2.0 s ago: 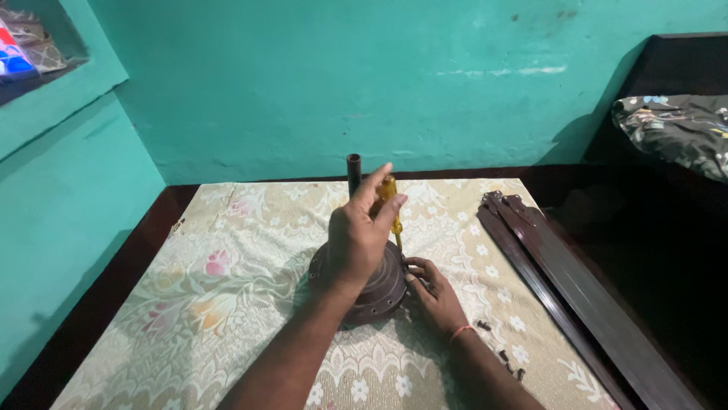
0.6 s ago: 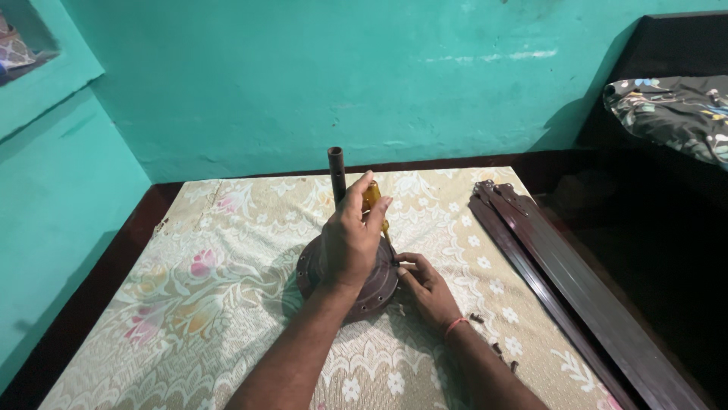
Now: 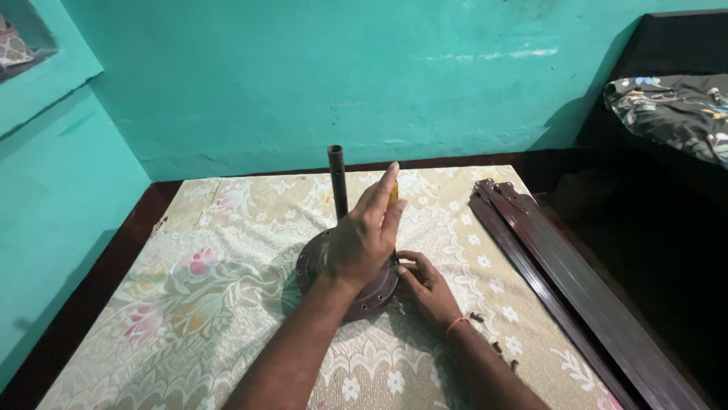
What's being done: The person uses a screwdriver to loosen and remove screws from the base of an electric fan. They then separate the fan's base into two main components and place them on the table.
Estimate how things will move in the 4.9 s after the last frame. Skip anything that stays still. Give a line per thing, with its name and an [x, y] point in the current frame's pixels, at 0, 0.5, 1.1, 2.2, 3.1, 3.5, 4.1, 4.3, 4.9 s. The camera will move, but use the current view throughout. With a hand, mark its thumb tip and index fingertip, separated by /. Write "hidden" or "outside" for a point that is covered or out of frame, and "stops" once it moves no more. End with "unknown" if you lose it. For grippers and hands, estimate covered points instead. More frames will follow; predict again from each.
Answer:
yellow-handled screwdriver: [394, 207] [401, 221] [398, 220] stops
left hand: [403, 202]/[392, 164] [408, 206]/[413, 176] [410, 197]/[408, 170] [405, 190]/[404, 168] [401, 190]/[409, 166] [406, 197]/[403, 168] [401, 194]/[404, 172] [398, 184]/[403, 165] [404, 193]/[404, 172]

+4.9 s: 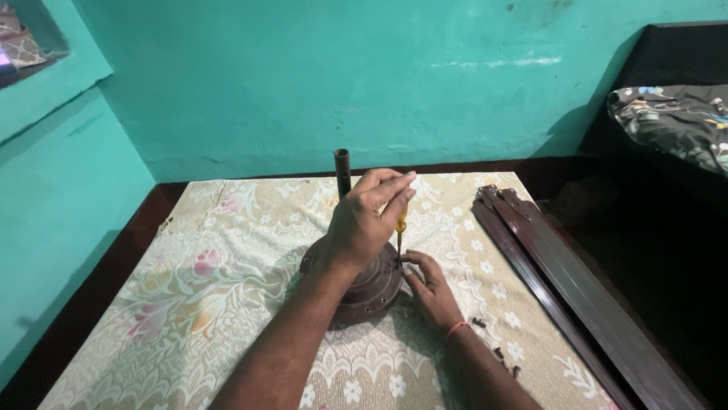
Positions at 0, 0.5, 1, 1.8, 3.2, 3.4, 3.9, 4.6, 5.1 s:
yellow-handled screwdriver: [400, 224] [404, 224] [406, 224] [404, 223] [410, 225] [410, 224] [409, 224] [412, 212] [409, 225]
left hand: [409, 196]/[409, 175] [411, 195]/[412, 173] [413, 194]/[415, 168] [411, 197]/[408, 172] [422, 207]/[418, 181] [416, 196]/[421, 173] [420, 207]/[417, 182] stops

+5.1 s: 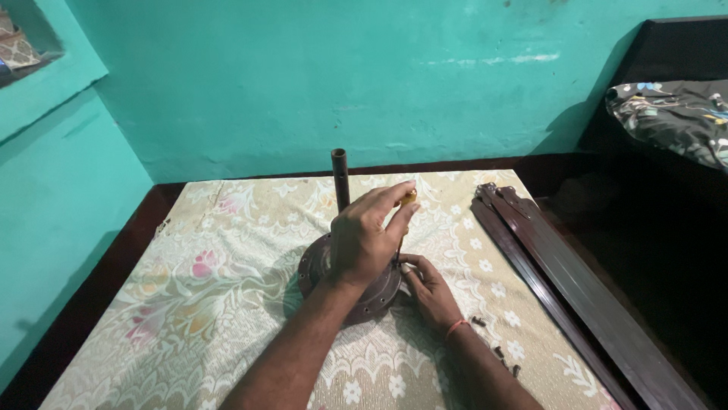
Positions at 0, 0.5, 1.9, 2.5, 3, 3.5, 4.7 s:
yellow-handled screwdriver: [405, 225] [403, 226] [277, 302] [288, 303] [295, 307] [310, 312] [317, 313]
left hand: [416, 205]/[411, 181] [425, 211]/[402, 194] [231, 320]/[226, 317] [253, 328]/[246, 323] [261, 331]/[256, 328] [291, 342]/[284, 335] [306, 345]/[300, 329]
right hand: [405, 269]/[395, 261] [399, 267]/[397, 260] [346, 269]/[354, 238] [346, 263]/[356, 247] [348, 263]/[351, 251] stops

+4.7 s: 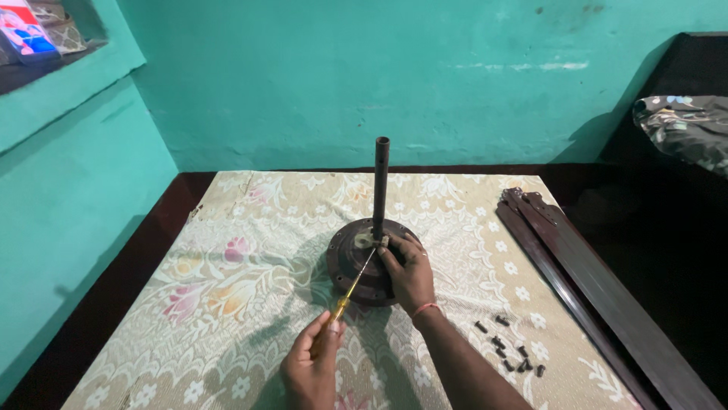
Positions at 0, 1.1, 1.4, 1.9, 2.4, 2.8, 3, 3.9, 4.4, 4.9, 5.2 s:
left hand: [334, 329]/[328, 313] [344, 331]/[329, 309] [354, 336]/[340, 315] [351, 333]/[337, 314] [345, 331]/[334, 324] [346, 331]/[337, 328] [343, 329]/[335, 326] [350, 332]/[341, 328] [348, 328]/[339, 328] [350, 328]/[337, 322] [352, 322]/[334, 313]

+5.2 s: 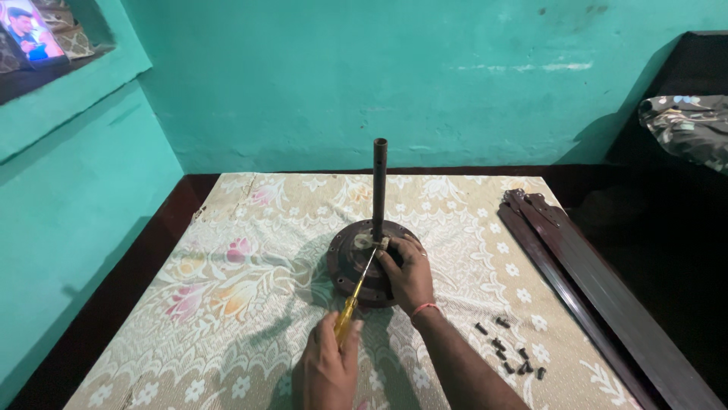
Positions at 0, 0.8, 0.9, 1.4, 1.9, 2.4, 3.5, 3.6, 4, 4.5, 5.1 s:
left hand: [353, 323]/[335, 314] [354, 323]/[341, 325] [352, 321]/[339, 321] [353, 321]/[340, 321] [349, 321]/[342, 321] [352, 322]/[340, 319] [353, 325]/[341, 325] [353, 325]/[341, 322] [354, 325]/[344, 327] [352, 324]/[343, 324] [353, 323]/[341, 322]

